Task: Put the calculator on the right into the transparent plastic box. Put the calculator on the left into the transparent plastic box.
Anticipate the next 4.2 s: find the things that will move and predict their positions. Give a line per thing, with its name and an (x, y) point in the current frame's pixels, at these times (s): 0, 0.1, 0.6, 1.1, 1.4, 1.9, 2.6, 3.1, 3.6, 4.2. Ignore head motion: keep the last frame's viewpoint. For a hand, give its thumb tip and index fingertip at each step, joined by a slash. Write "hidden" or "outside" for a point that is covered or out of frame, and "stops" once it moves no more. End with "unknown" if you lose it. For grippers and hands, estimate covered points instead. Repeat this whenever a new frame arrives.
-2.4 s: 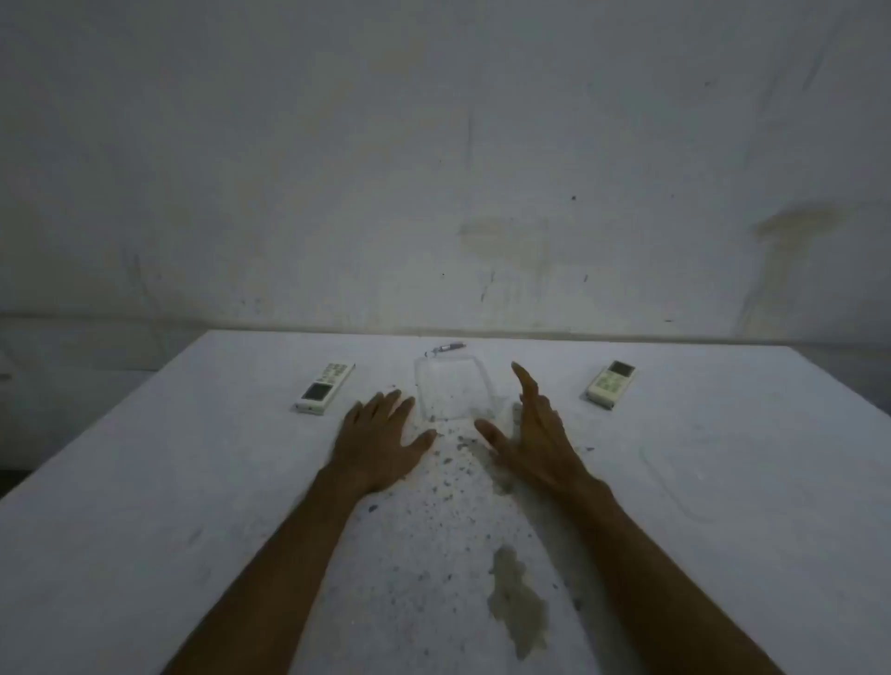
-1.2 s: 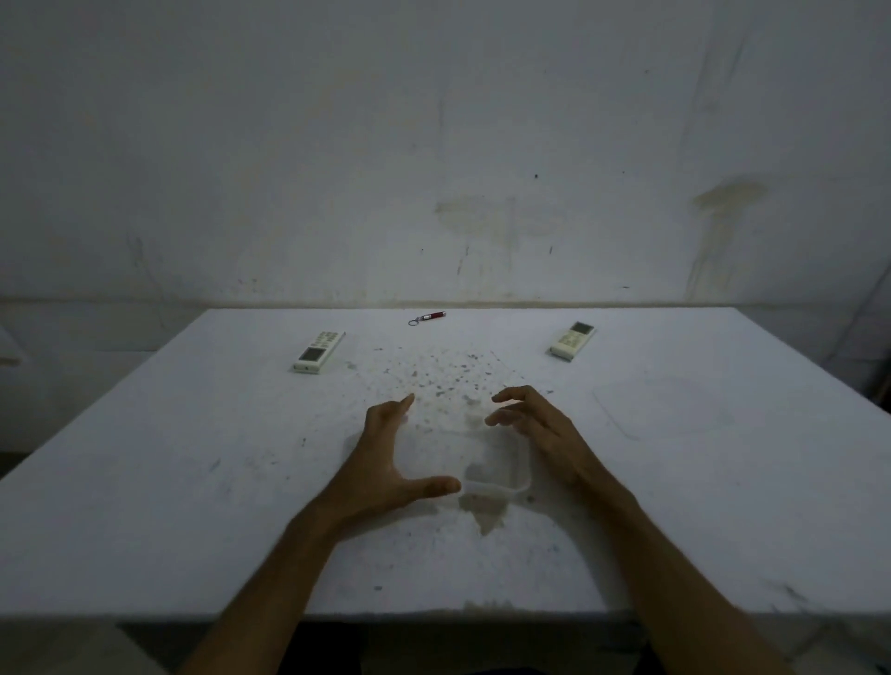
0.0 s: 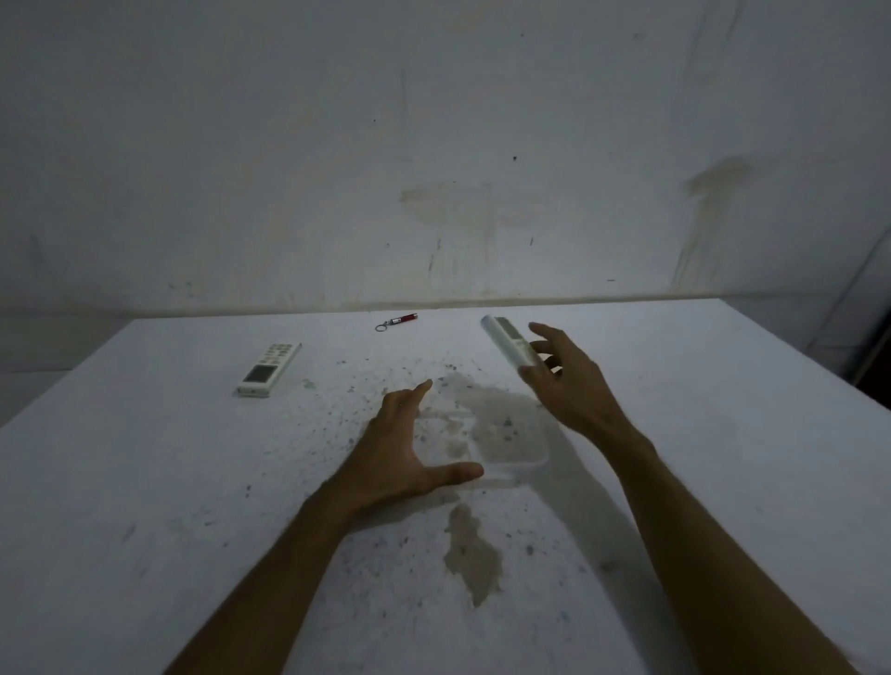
transparent plastic box: (480, 438) (474, 440) (474, 440) (471, 444) (472, 444) (474, 444) (458, 448) stops
cream calculator-like remote: (512, 347) (502, 368) (463, 413) (482, 427) stops
white calculator-like remote: (269, 369) (269, 369) (269, 369) (269, 369) (269, 369) (269, 369) (292, 368) (309, 368) (441, 389) (444, 397)
left hand: (478, 467)/(432, 378) (469, 436)/(424, 368) (438, 417)/(423, 372) (460, 465)/(427, 381) (460, 465)/(427, 381) (455, 464)/(426, 383) (317, 368)/(284, 341) (317, 378)/(290, 355) (439, 415)/(412, 358) (439, 395)/(410, 343)
right hand: (524, 366)/(534, 322) (515, 390)/(521, 337) (460, 414)/(449, 390) (477, 427)/(463, 405) (478, 431)/(470, 407) (500, 433)/(494, 390) (423, 367)/(439, 371) (384, 377)/(400, 378) (483, 355)/(466, 345) (454, 424)/(450, 368)

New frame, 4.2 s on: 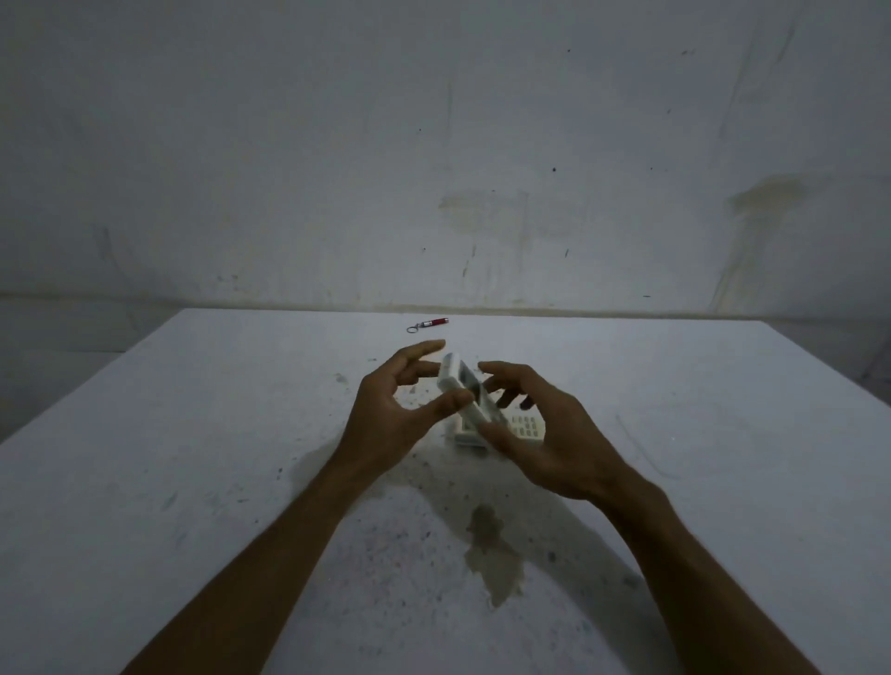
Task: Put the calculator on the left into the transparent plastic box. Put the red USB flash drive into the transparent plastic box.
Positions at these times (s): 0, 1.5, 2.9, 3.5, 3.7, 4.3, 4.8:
white calculator-like remote: (473, 394) (492, 446) (516, 459) stops
red USB drive with keyring: (430, 323) (430, 323) (430, 323) (430, 323) (435, 321) (443, 345) (482, 360)
left hand: (469, 390)/(442, 340) (464, 479)/(453, 426) (475, 445)/(474, 410) (429, 331)/(429, 324) (432, 327)/(422, 313) (434, 350)/(437, 348) (466, 363)/(478, 357)
right hand: (481, 420)/(480, 366) (477, 430)/(466, 429) (568, 370)/(523, 379) (527, 355)/(519, 349) (512, 363)/(518, 344) (536, 350)/(528, 347) (510, 371)/(508, 344)

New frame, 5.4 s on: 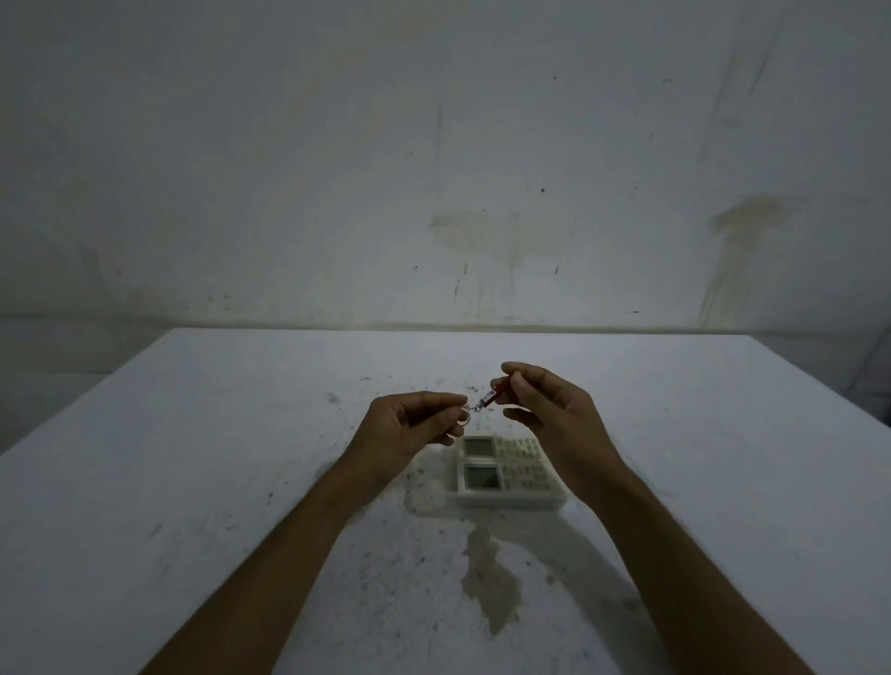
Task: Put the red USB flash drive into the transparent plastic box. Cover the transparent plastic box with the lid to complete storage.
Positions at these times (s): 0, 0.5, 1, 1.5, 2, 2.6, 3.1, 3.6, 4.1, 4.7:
red USB drive with keyring: (489, 398) (486, 414) (481, 413) (470, 424) (442, 438) (439, 457) (441, 461) (441, 471) stops
left hand: (456, 411)/(466, 395) (467, 416)/(477, 398) (466, 413)/(469, 394) (461, 409)/(457, 393) (458, 488)/(443, 399) (455, 496)/(445, 412) (454, 499)/(444, 409) (447, 502)/(441, 408) (507, 425)/(504, 407) (697, 554)/(640, 472)
right hand: (517, 381)/(501, 370) (497, 392)/(483, 375) (489, 395)/(478, 380) (481, 413)/(471, 397) (440, 423)/(430, 409) (438, 437)/(433, 421) (438, 449)/(431, 432) (436, 450)/(434, 443) (561, 421)/(548, 415) (676, 461)/(751, 438)

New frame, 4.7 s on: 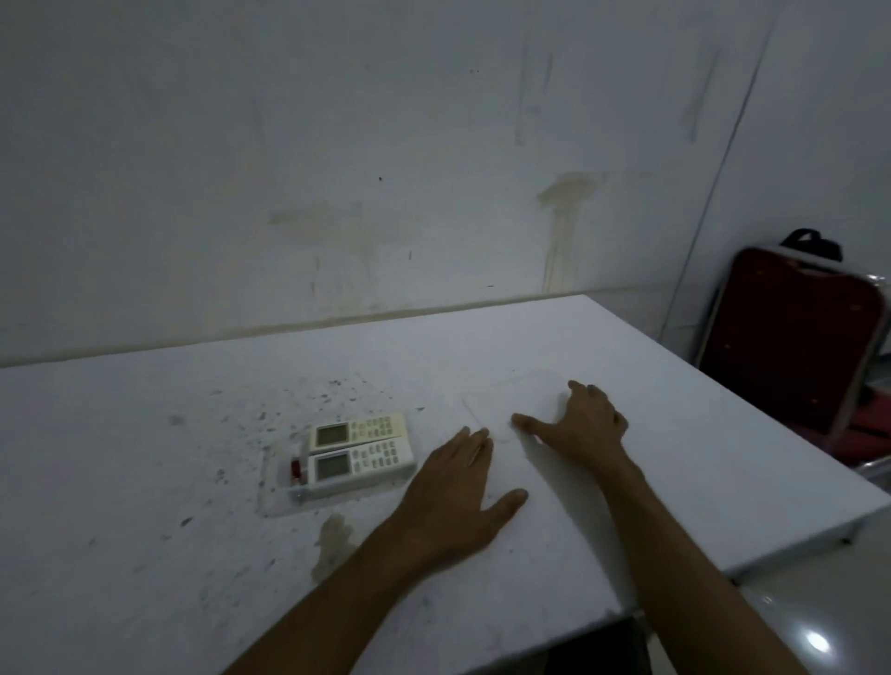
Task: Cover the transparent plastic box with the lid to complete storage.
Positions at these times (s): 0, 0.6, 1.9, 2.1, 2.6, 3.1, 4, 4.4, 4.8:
transparent plastic lid: (526, 404) (520, 419) (340, 429) (344, 432) (350, 445) (344, 443) (355, 444) stops
left hand: (523, 489)/(485, 430) (521, 483)/(485, 426) (283, 420)/(274, 411) (289, 431)/(271, 403) (284, 432)/(271, 409) (335, 420)/(320, 368) (367, 463)/(338, 405) stops
right hand: (515, 414)/(575, 382) (569, 381)/(589, 362) (407, 389)/(404, 363) (410, 393)/(402, 366) (415, 403)/(405, 375) (412, 404)/(401, 389) (354, 413)/(376, 416) (387, 392)/(394, 406) (399, 399)/(409, 418)

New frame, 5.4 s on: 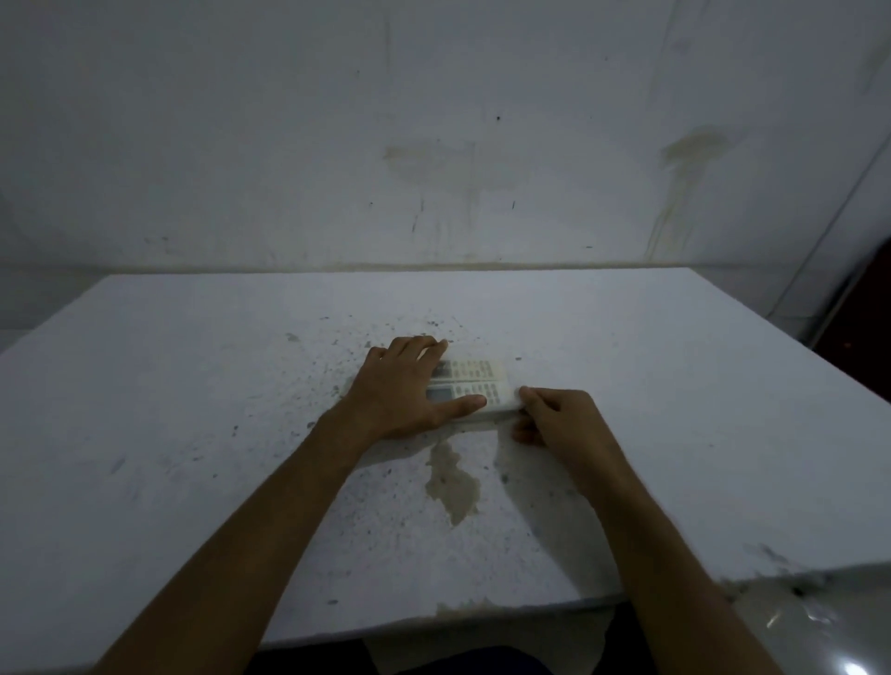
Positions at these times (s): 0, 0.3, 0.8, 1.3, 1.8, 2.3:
transparent plastic lid: (454, 381) (453, 379) (444, 378) (435, 377) (447, 376) (454, 382)
left hand: (476, 398)/(443, 338) (479, 398)/(437, 333) (426, 378)/(388, 338) (417, 384)/(392, 347) (422, 385)/(394, 342) (434, 419)/(395, 340)
right hand: (526, 389)/(517, 392) (517, 383)/(528, 336) (490, 382)/(513, 350) (445, 359)/(444, 339) (485, 363)/(499, 339) (507, 373)/(511, 356)

